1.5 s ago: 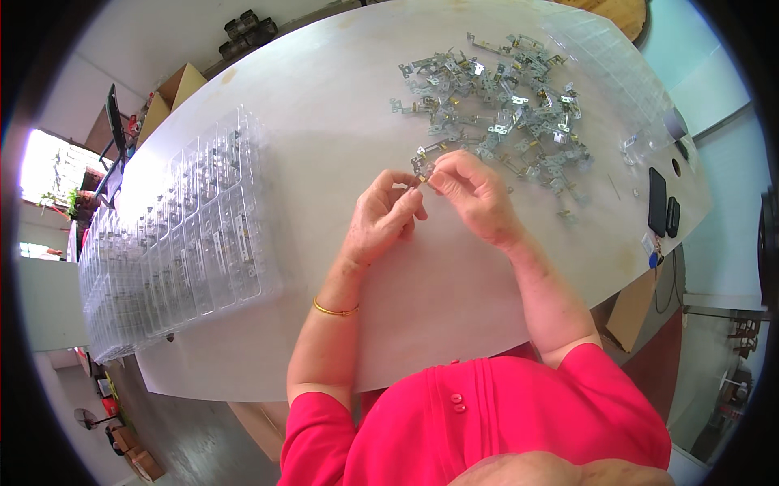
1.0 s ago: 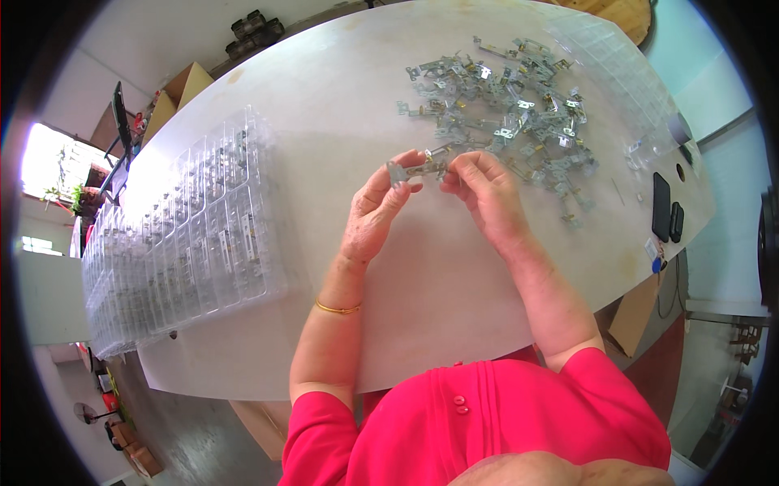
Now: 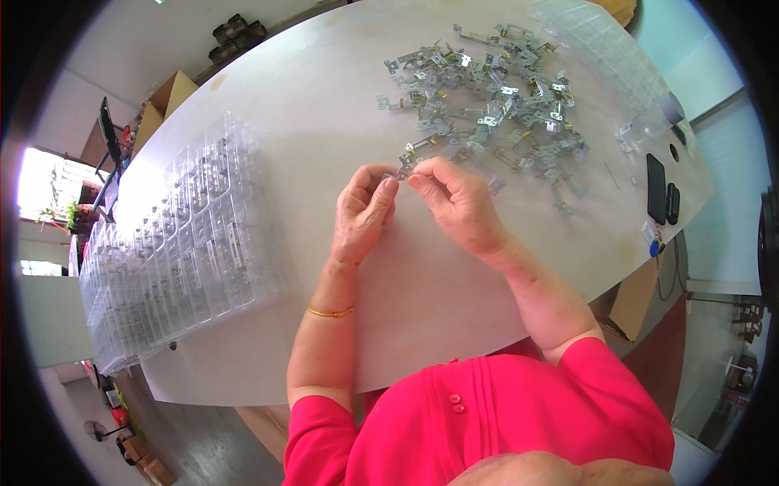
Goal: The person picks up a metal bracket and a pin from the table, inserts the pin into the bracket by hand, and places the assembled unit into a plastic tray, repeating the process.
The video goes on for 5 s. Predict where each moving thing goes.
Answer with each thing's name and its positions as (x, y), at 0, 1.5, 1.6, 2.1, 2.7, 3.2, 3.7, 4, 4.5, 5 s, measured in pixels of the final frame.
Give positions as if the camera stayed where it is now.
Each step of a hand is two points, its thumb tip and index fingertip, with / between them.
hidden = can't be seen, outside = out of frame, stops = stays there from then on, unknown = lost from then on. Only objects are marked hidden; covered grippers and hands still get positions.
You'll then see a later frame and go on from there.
metal bracket: (392, 185) (384, 193) (386, 191) (409, 193) (401, 191) (425, 187) (393, 161) (404, 165) (368, 158) (362, 186)
thin metal pin: (408, 176) (406, 169) (406, 171) (408, 173) (408, 176) (421, 154) (405, 172) (407, 185) (404, 177) (397, 180)
left hand: (394, 178)/(399, 175) (381, 172)/(387, 171) (385, 177)/(389, 173) (418, 197)/(395, 178) (413, 193)/(391, 173) (417, 204)/(427, 176) (397, 185)/(390, 152) (408, 194)/(400, 155) (372, 175)/(365, 151) (365, 173)/(357, 175)
right hand: (414, 181)/(420, 180) (419, 177)/(421, 180) (419, 177)/(422, 178) (426, 172)/(417, 180) (418, 173)/(415, 177) (433, 157)/(428, 162) (424, 178)/(420, 172) (422, 187)/(425, 187) (419, 182)/(425, 182) (410, 185)/(410, 191)

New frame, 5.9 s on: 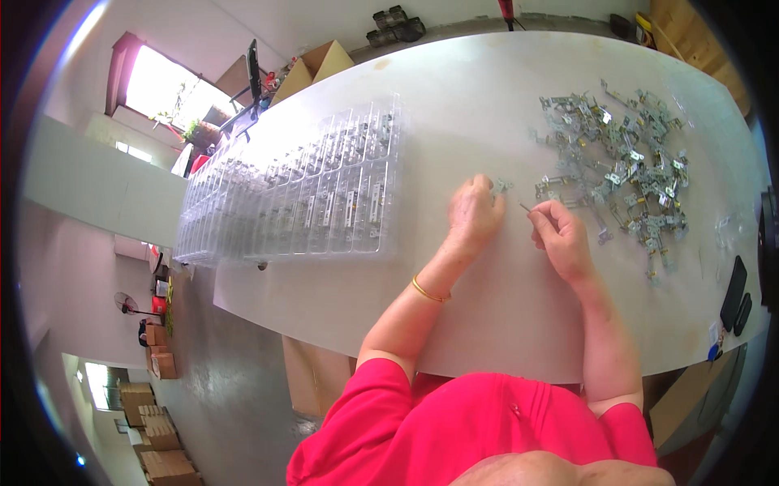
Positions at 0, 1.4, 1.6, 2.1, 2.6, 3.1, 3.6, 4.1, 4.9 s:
thin metal pin: (525, 207) (516, 230) (524, 249) hidden hidden hidden hidden hidden hidden
clear plastic tray: (704, 131) (704, 131) (704, 131) (704, 131) (717, 140) (713, 126) (709, 104) (659, 29) (328, 64)
left hand: (499, 195)/(486, 185) (514, 209)/(508, 219) (527, 220)/(520, 229) (549, 251)/(539, 254) (546, 260)/(535, 259) (567, 263)/(553, 259) (573, 261)/(557, 258) (566, 257)/(550, 258) (588, 245)/(576, 238)
right hand: (533, 213)/(531, 221) (529, 213)/(533, 212) (556, 197)/(556, 194) (673, 121)/(675, 118) (708, 153)/(717, 139) (724, 167)/(727, 158) (726, 140)/(729, 138) (705, 79)/(710, 81) (406, 87)/(403, 71)

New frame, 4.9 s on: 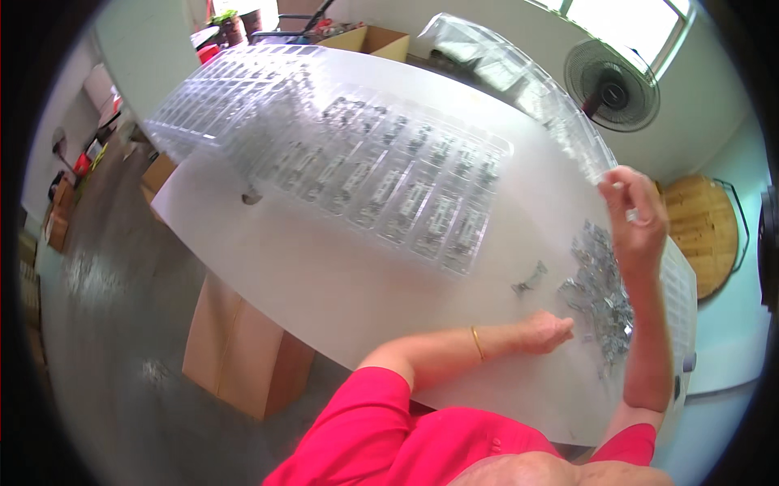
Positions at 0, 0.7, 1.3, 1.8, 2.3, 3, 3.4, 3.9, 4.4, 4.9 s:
clear plastic tray: (526, 87) (393, 154) (390, 158) (398, 159) (419, 166) (397, 158) stops
left hand: (567, 337)/(560, 329) (580, 331)/(564, 345) (571, 332)/(560, 335) (569, 338)/(561, 342) (567, 338)/(558, 331) (559, 335)/(548, 330) (556, 334)/(545, 330) (552, 331)/(541, 327) (554, 298)/(546, 307) (551, 304)/(544, 310)
right hand: (603, 183)/(611, 174) (391, 231)/(385, 214) (384, 233)/(376, 215) (384, 242)/(379, 212) (442, 266)/(456, 238) (432, 257)/(424, 242) (463, 315)/(457, 289) (594, 397)/(607, 382) (555, 316)/(563, 305) (552, 319)/(560, 307)

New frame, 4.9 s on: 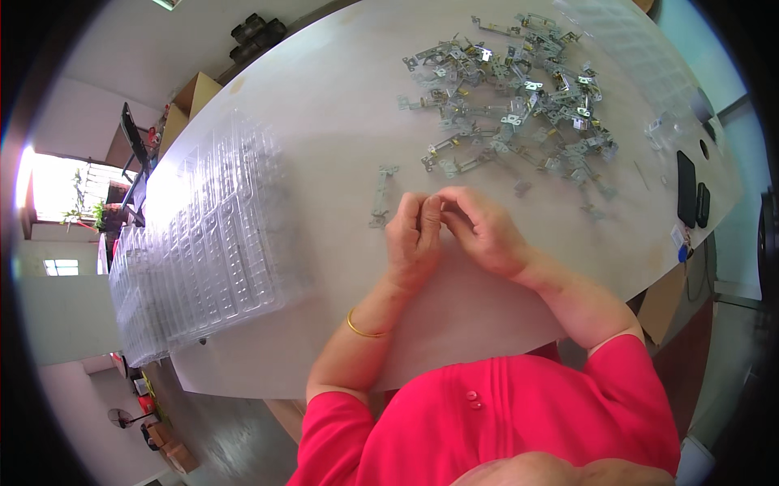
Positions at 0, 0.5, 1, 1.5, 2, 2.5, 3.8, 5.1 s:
metal bracket: (382, 196) (382, 187) (387, 186) (211, 203) (152, 287) (159, 282) hidden hidden
thin metal pin: hidden (434, 204) (435, 206) (447, 199) (448, 197) (450, 196) (450, 196) (436, 206)
left hand: (433, 199)/(436, 207) (380, 184)/(370, 178) (388, 184)/(381, 184) (211, 225)/(205, 223) (153, 289)/(154, 294) (160, 285)/(160, 290) (176, 328)/(180, 317) (280, 306)/(264, 293)
right hand: (448, 215)/(442, 197) (447, 215)/(445, 206) (448, 213)/(448, 207) (455, 204)/(455, 202) (456, 203)/(458, 202) (459, 205)/(461, 202) (458, 202)/(459, 200) (449, 212)/(450, 207)

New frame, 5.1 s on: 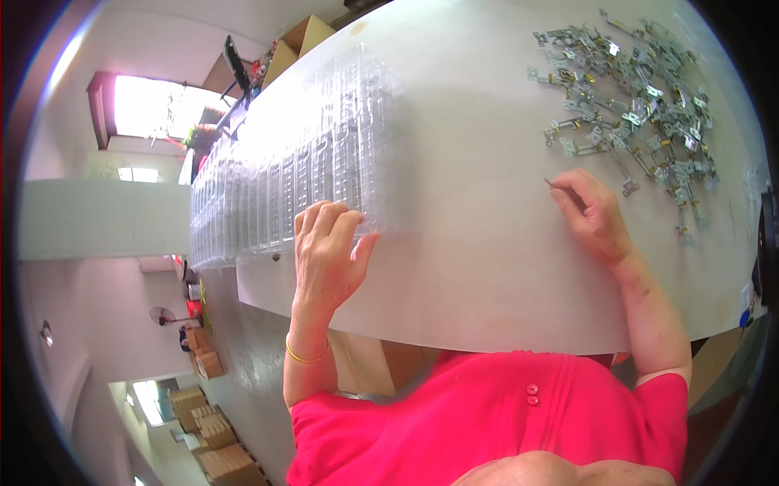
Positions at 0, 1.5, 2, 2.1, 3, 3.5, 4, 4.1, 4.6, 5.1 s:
thin metal pin: (548, 182) (598, 151) (636, 134) (642, 135) (558, 176) (539, 164) (534, 162) (537, 162) (534, 166) (554, 153)
metal bracket: (589, 149) (582, 151) (577, 158) (565, 166) (512, 166) (514, 170) (517, 170) (517, 171) (506, 183) (527, 185)
left hand: (372, 238)/(361, 220) (563, 164)/(563, 149) (554, 158)/(557, 157) (541, 163)/(542, 162) (517, 171)/(508, 161) (511, 160)/(520, 170) (512, 157)/(518, 170) (512, 158)/(519, 171) (525, 174)/(521, 177) (537, 183)/(535, 189)
right hand: (559, 192)/(560, 187) (597, 164)/(598, 159) (630, 146)/(629, 142) (637, 146)/(635, 142) (561, 192)/(563, 182) (547, 175)/(549, 172) (542, 171)/(545, 169) (545, 172)/(547, 170) (544, 178)/(547, 166) (559, 162)/(561, 162)

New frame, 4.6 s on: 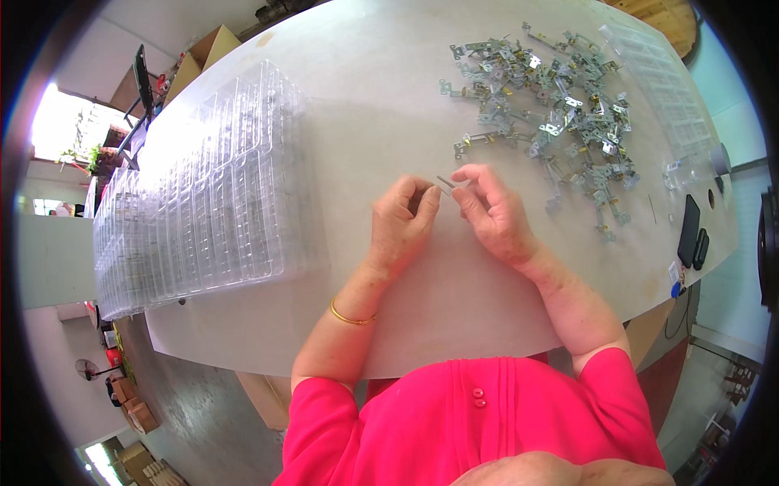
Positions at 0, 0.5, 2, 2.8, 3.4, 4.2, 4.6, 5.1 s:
thin metal pin: (446, 182) (468, 167) (454, 184) (462, 174) (457, 174) (446, 185) (447, 190) (464, 165)
metal bracket: (416, 202) (438, 202) (451, 206) (435, 194) (419, 190) (431, 193) (431, 195) (428, 189)
left hand: (435, 190)/(431, 193) (449, 199)/(447, 205) (448, 203)/(442, 202) (406, 173)/(437, 178) (408, 176)/(426, 194) (432, 189)/(430, 204) (439, 196)/(429, 205) (424, 183)/(431, 207)
right hand: (456, 193)/(459, 181) (474, 177)/(475, 176) (463, 189)/(454, 193) (475, 180)/(470, 176) (464, 187)/(459, 184) (456, 195)/(459, 193) (456, 198)/(454, 188) (468, 178)/(467, 180)

